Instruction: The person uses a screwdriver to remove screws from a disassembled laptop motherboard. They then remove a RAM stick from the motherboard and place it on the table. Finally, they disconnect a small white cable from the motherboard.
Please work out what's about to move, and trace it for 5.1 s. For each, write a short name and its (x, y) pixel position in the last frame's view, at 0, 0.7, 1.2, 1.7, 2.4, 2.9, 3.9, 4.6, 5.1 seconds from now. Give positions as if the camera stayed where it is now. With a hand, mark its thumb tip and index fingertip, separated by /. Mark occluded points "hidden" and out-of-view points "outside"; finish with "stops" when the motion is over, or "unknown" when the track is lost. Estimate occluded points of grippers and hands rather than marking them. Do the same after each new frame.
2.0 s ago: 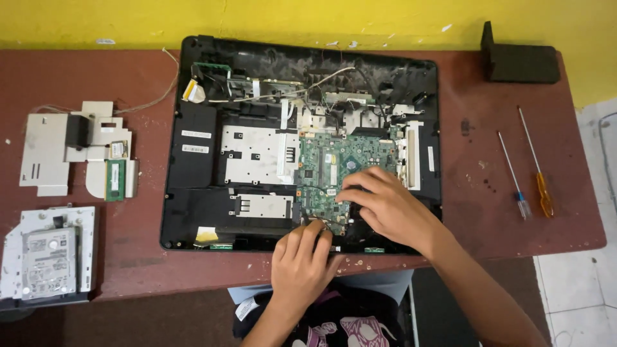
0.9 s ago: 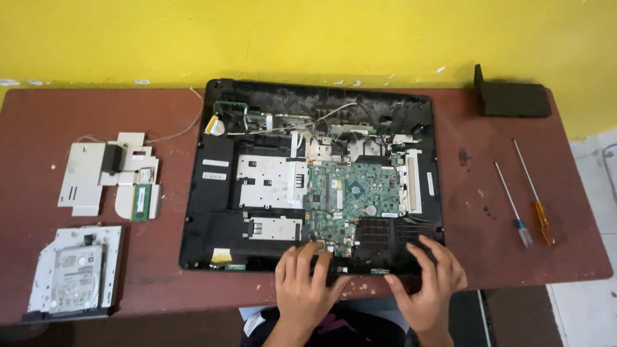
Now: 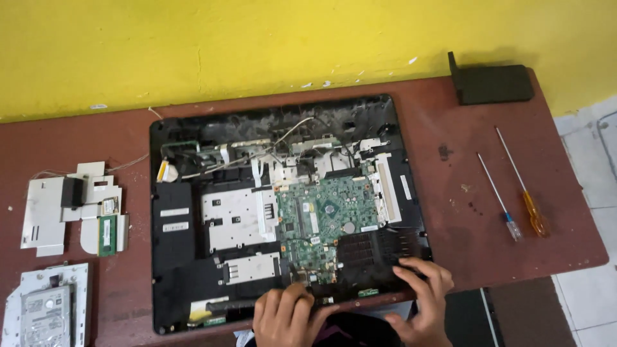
gray display cable with yellow-tagged connector: (253, 157) (247, 161) (247, 186) (248, 186) (248, 186) (242, 184) stops
thin antenna wire with black tab: hidden hidden hidden hidden hidden hidden hidden (263, 142) (262, 157)
left hand: (338, 304)/(309, 305) (337, 308)/(311, 299) (341, 308)/(314, 300) (340, 310)/(314, 300) (342, 310)/(318, 299) (346, 312)/(322, 301) (337, 316)/(311, 292) (252, 132)/(250, 134) (248, 140)/(254, 144)
right hand: (391, 312)/(396, 268) (316, 136)/(309, 110) (332, 206)/(324, 206) (327, 188)/(315, 182) (310, 159)/(313, 155) (307, 140)/(304, 139) (316, 163)/(319, 160) (308, 158)/(299, 140) (284, 169)/(273, 159)

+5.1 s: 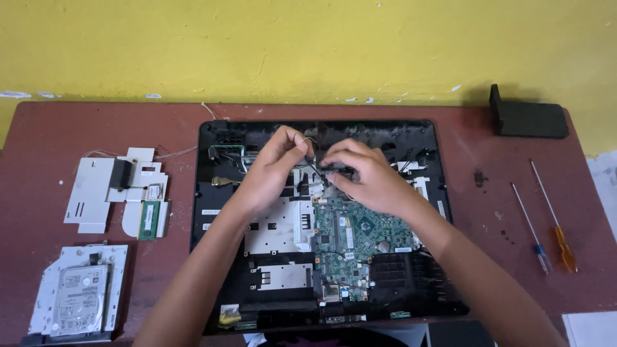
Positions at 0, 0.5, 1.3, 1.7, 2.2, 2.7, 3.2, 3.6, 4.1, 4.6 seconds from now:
thin antenna wire with black tab: (311, 162) (277, 142) (278, 133) (290, 147) (276, 140) stops
black antenna wire with flat black tab: (337, 169) (377, 148) (406, 128) (376, 122) (378, 142) (378, 146) (374, 147) stops
left hand: (301, 145)/(306, 148) (261, 131)/(240, 114) (264, 128)/(264, 113) (290, 138)/(278, 114) (291, 143)/(290, 122) (339, 165)/(339, 158) (343, 195)/(341, 194) (336, 207)/(342, 208) (317, 190)/(327, 173) (285, 150)/(288, 135)
right hand: (331, 177)/(321, 165) (375, 132)/(365, 120) (417, 110)/(416, 94) (401, 97)/(401, 88) (388, 122)/(384, 117) (382, 134)/(378, 130) (379, 181)/(355, 170) (375, 167)/(369, 168) (395, 195)/(389, 198) (399, 265)/(395, 254)

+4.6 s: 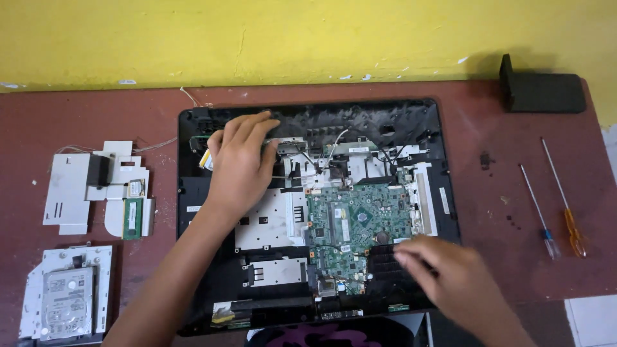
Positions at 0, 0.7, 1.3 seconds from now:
left hand: (274, 142)/(277, 124) (286, 155)/(293, 149) (262, 183)/(270, 174)
right hand: (400, 263)/(396, 251) (321, 268)/(317, 261) (300, 221)/(291, 202)

